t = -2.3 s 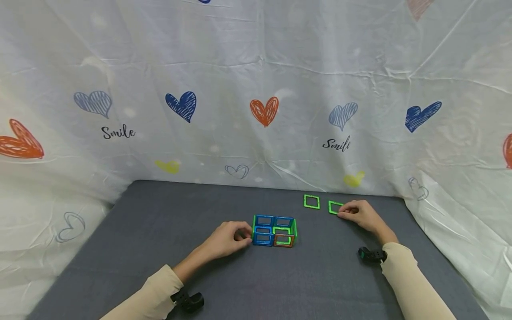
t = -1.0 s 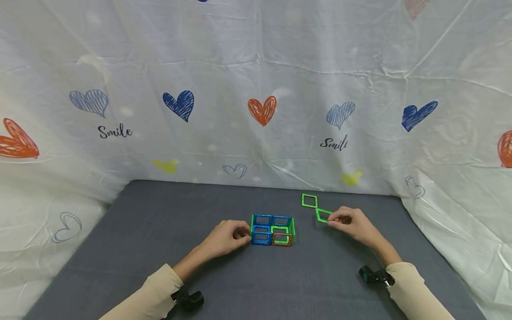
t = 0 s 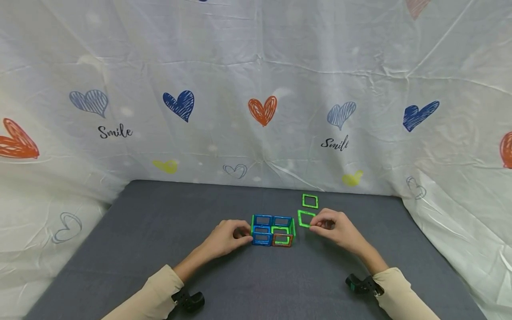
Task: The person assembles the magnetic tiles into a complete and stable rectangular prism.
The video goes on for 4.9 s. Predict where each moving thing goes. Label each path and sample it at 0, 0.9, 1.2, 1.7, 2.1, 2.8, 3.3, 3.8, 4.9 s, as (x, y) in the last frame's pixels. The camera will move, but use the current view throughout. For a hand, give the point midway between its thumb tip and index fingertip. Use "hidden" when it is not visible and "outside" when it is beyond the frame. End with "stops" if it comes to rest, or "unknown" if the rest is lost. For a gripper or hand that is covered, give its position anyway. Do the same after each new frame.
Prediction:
green square magnetic tile: (307, 220) (287, 221) stops
right hand: (309, 229) (287, 232) (285, 234) (295, 226) (305, 221) (316, 216) (314, 209) stops

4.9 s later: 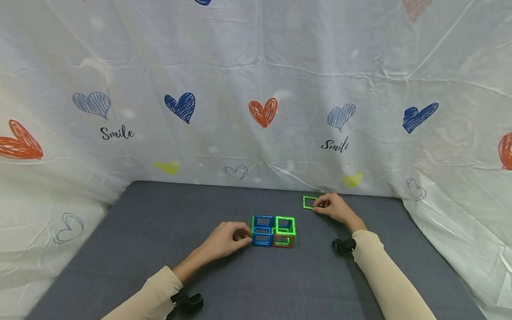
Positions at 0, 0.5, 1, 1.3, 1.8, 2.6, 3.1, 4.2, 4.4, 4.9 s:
green square magnetic tile: (311, 203) (311, 204) (313, 206) (314, 207) (312, 207) (305, 210) (301, 212) (276, 216) (272, 218) (266, 220)
right hand: (312, 209) (313, 211) (315, 213) (316, 214) (315, 215) (308, 219) (304, 222) (277, 227) (273, 228) (267, 230)

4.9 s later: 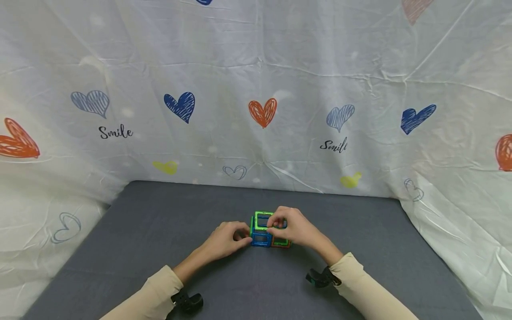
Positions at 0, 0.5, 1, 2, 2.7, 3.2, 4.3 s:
left hand: (250, 240) (250, 240) (248, 238) (253, 225) stops
right hand: (266, 230) (263, 234) (278, 223) (291, 228) stops

